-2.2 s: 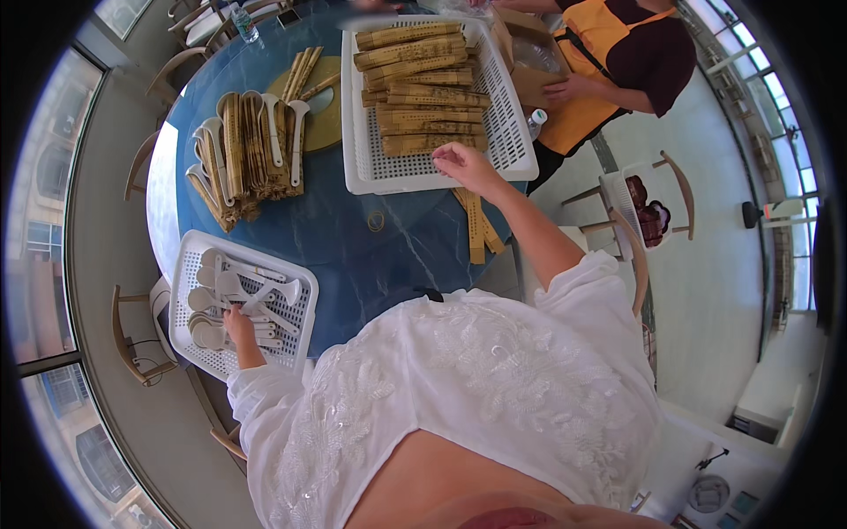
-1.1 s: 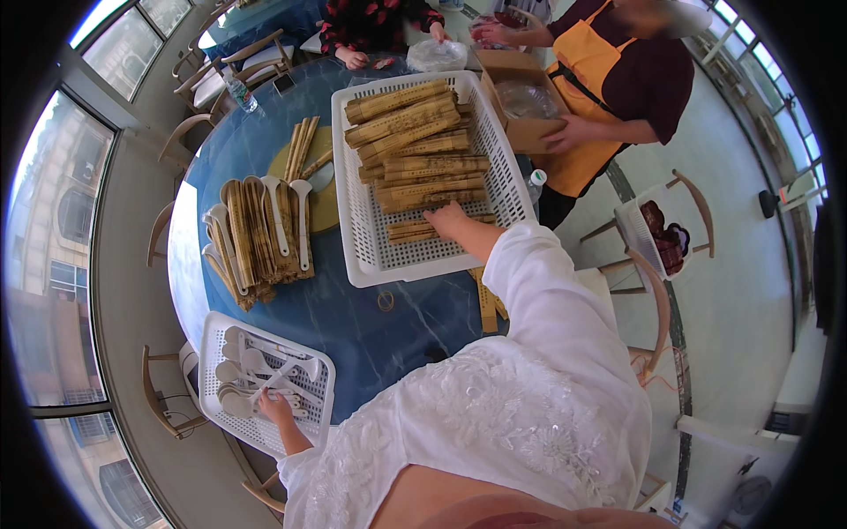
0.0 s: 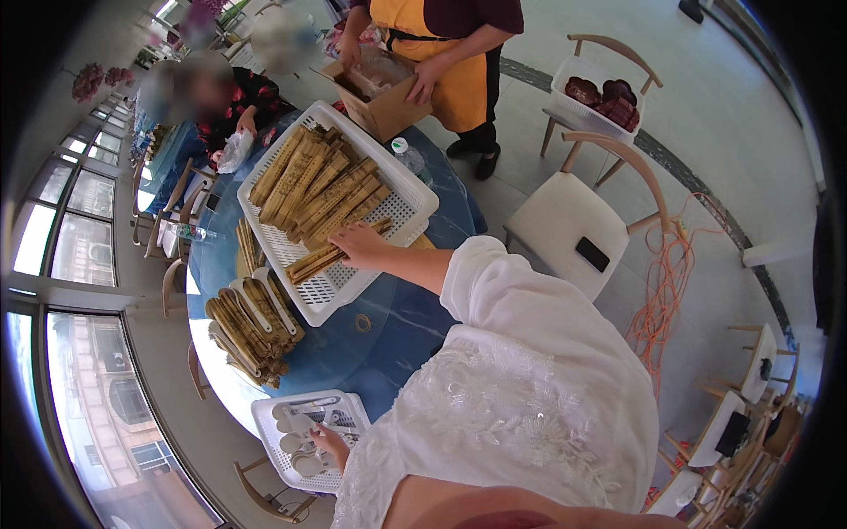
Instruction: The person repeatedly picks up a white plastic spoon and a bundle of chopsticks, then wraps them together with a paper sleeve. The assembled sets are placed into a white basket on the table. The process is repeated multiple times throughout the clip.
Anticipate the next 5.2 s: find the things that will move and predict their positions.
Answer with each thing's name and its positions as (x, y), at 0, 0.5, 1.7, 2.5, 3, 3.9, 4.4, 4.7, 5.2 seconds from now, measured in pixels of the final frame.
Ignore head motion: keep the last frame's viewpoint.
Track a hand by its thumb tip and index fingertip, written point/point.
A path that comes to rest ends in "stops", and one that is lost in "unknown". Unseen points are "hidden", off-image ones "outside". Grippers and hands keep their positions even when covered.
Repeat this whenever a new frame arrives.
bundle of paper-sleeved chopsticks: (336, 251) (342, 252) (346, 258) (345, 251) (340, 252) (338, 252) (330, 252) (318, 247) (310, 315)
left hand: (316, 426)/(310, 430) (343, 418)/(335, 425) (374, 422)/(363, 424) (370, 415)/(364, 419) (368, 413)/(365, 418) (370, 422)/(370, 425) (372, 423)/(375, 428) (371, 421)/(376, 426) (338, 416)/(337, 418)
right hand: (343, 264)/(332, 242) (349, 262)/(337, 240) (358, 266)/(355, 248) (357, 260)/(353, 234) (355, 259)/(347, 229) (356, 263)/(353, 239) (351, 258)/(347, 234) (331, 253)/(327, 227) (316, 323)/(312, 298)

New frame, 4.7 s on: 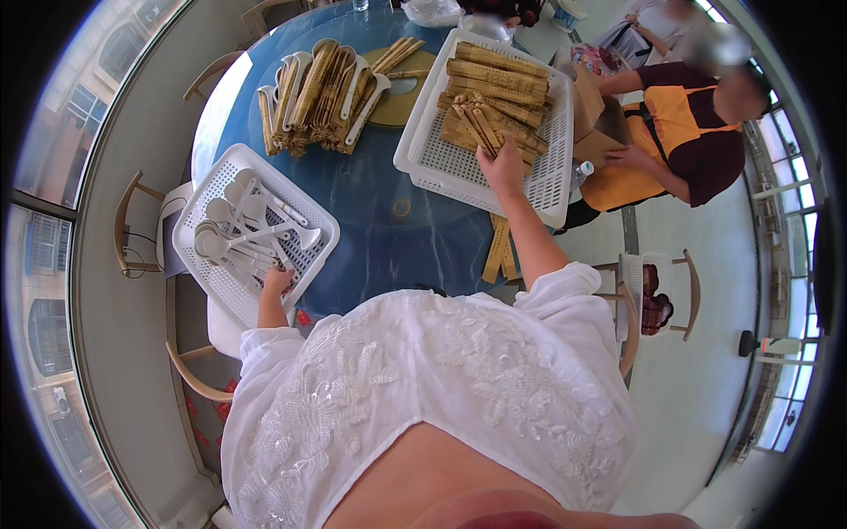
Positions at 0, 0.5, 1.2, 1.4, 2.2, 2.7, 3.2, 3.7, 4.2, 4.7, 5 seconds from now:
bundle of paper-sleeved chopsticks: (484, 135) (460, 162) (382, 223) (387, 218) (397, 207) (403, 195) (399, 199) (389, 216) (409, 196) (421, 195) (425, 192)
white plastic ladle: (246, 238) (246, 238) (246, 238) (246, 238) (246, 238) (246, 238) (246, 238) (246, 238) (246, 238) (250, 233) (231, 247)
left hand: (293, 270)/(290, 277) (292, 237)/(286, 238) (381, 199)/(386, 194) (384, 198)/(390, 193) (374, 199)/(374, 185) (395, 234)/(396, 221) (348, 168)/(334, 137) (346, 164)/(349, 148) (266, 209)/(267, 217) (260, 226)/(261, 230) (236, 241)/(237, 242)
right hand: (480, 148)/(499, 133) (444, 170)/(456, 154) (396, 248)/(409, 206) (395, 261)/(407, 223) (397, 216)/(393, 218) (401, 223)/(409, 201) (399, 250)/(409, 207) (398, 265)/(401, 223) (404, 244)/(414, 208) (412, 241)/(425, 203) (416, 233)/(428, 200)

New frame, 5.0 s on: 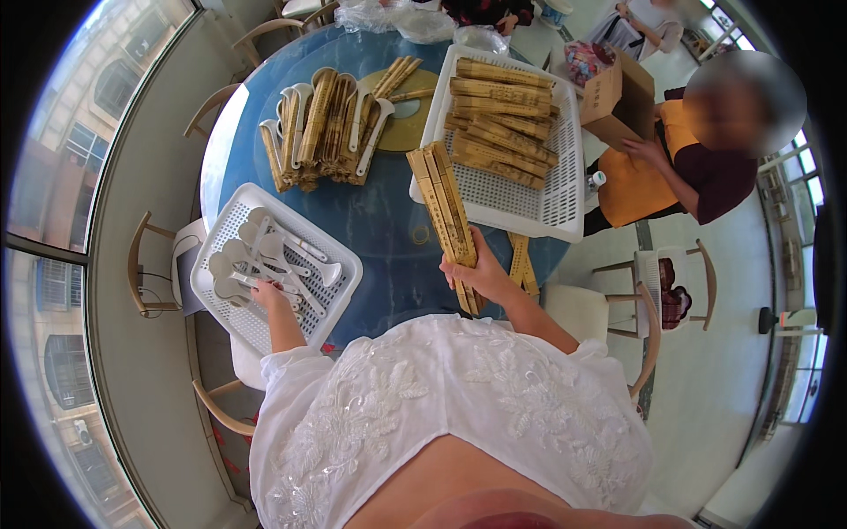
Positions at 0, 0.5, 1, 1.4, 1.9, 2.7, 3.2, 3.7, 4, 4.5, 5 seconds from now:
bundle of paper-sleeved chopsticks: (449, 225) (451, 225) (459, 234) (469, 235) (455, 240) (441, 243) (446, 254) (452, 257) (451, 251) (460, 247) (467, 253)
white plastic ladle: (251, 282) (329, 218) (483, 224) (501, 254) (491, 265) (472, 280) (538, 208) (487, 205) (475, 210) (483, 224) (476, 230)
left hand: (257, 277)/(258, 277) (339, 253)/(351, 235) (462, 276)/(467, 263) (454, 275)/(457, 259) (453, 279)/(456, 265) (438, 269)/(433, 266) (456, 278)/(443, 281) (460, 282)/(445, 283) (462, 287)/(448, 289) (466, 289)/(451, 292) (470, 295)/(458, 293)
right hand: (443, 268)/(451, 232) (445, 258)/(457, 219) (471, 252)/(457, 234) (488, 244)/(462, 240) (485, 248)/(452, 241) (464, 266)/(439, 253) (563, 173)/(528, 179) (497, 144)/(476, 142) (477, 159)/(456, 160) (477, 201)/(468, 178) (468, 219)/(487, 173)

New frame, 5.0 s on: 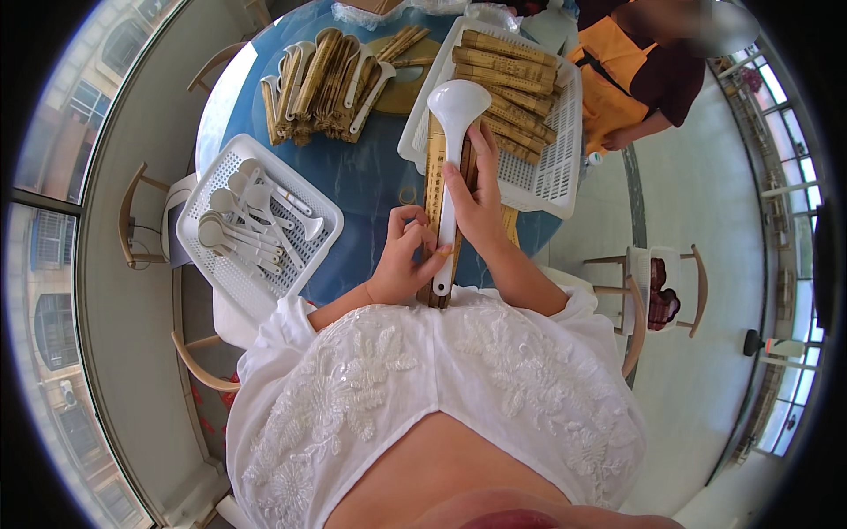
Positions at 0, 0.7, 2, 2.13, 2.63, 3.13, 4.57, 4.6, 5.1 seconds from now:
bundle of paper-sleeved chopsticks: (442, 205) (454, 212) (479, 195) (480, 185) (457, 168) (279, 100) (389, 101) (392, 97) (398, 93)
white plastic ladle: (451, 179) (453, 192) (474, 165) (476, 159) (453, 145) (265, 89) (397, 95) stops
left hand: (444, 250)/(431, 247) (451, 251)/(430, 190) (460, 255)/(452, 219) (460, 251)/(446, 215) (445, 227)/(431, 201) (294, 139)/(284, 137) (388, 140)/(371, 125) (388, 139)/(371, 123) (383, 139)/(375, 115)
right hand: (446, 170)/(468, 124) (447, 182)/(482, 141) (457, 154)/(463, 150) (464, 147)/(471, 144) (449, 138)/(457, 126) (472, 168)/(475, 153) (474, 177)/(472, 170) stops

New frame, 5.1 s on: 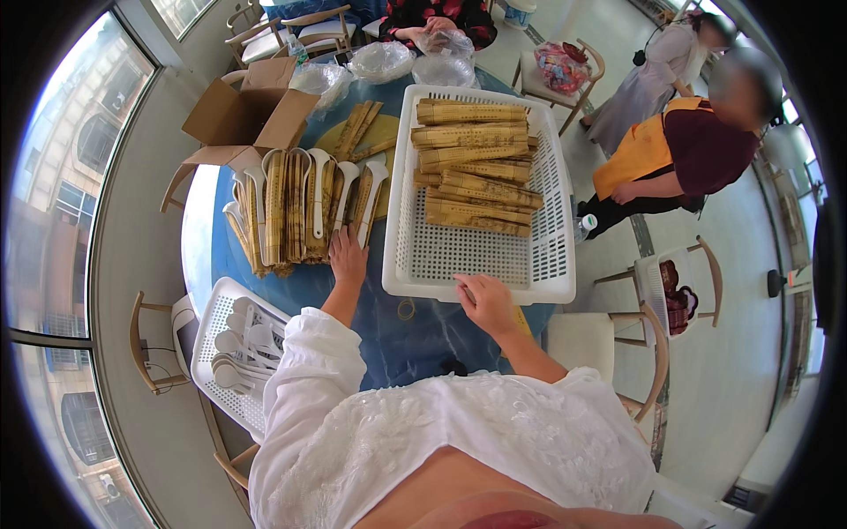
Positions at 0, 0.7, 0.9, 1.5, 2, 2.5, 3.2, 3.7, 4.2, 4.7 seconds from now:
left hand: (365, 248)/(350, 225) (287, 360)/(268, 354) (301, 375)/(281, 369) (315, 373)/(307, 371) (306, 367)/(304, 368) (300, 381)/(298, 380) (298, 384)/(297, 381) (300, 380)/(301, 378) (304, 376)/(304, 372) (306, 374)/(303, 377)
right hand: (461, 289)/(459, 279) (461, 330)/(475, 339) (453, 352)/(465, 356) (445, 394)/(441, 387) (472, 248)/(475, 198) (462, 220)/(457, 201) (429, 398)/(418, 392) (419, 403)/(411, 398) (421, 398)/(413, 393) (416, 394)/(409, 390)

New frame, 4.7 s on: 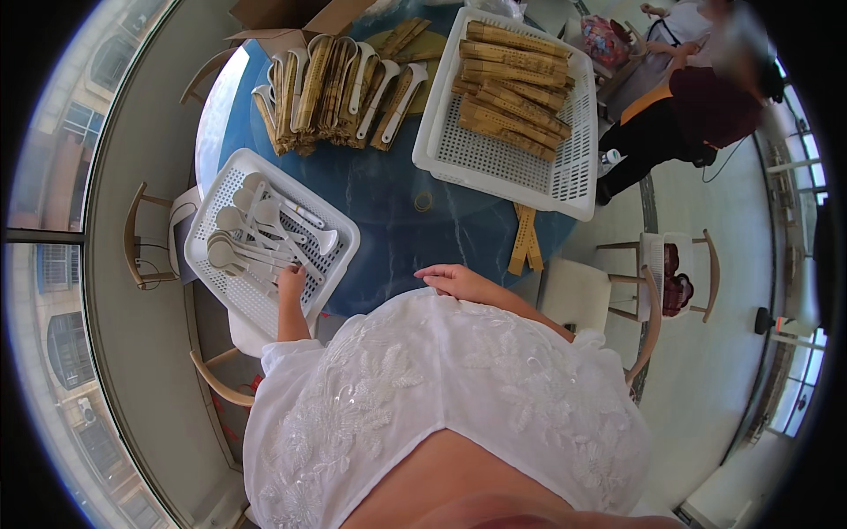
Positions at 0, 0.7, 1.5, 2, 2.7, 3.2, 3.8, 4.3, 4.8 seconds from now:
left hand: (302, 269)/(298, 273) (309, 267)/(305, 276) (313, 265)/(309, 275) (316, 264)/(311, 272) (313, 266)/(310, 275) (316, 266)/(312, 269) stops
right hand: (424, 281)/(416, 279) (424, 281)/(415, 280) (483, 276)/(490, 270) (458, 279)/(459, 274) (459, 287)/(458, 282) (471, 269)/(464, 263) (518, 121)/(522, 104) (524, 120)/(529, 99) (514, 132)/(509, 109)

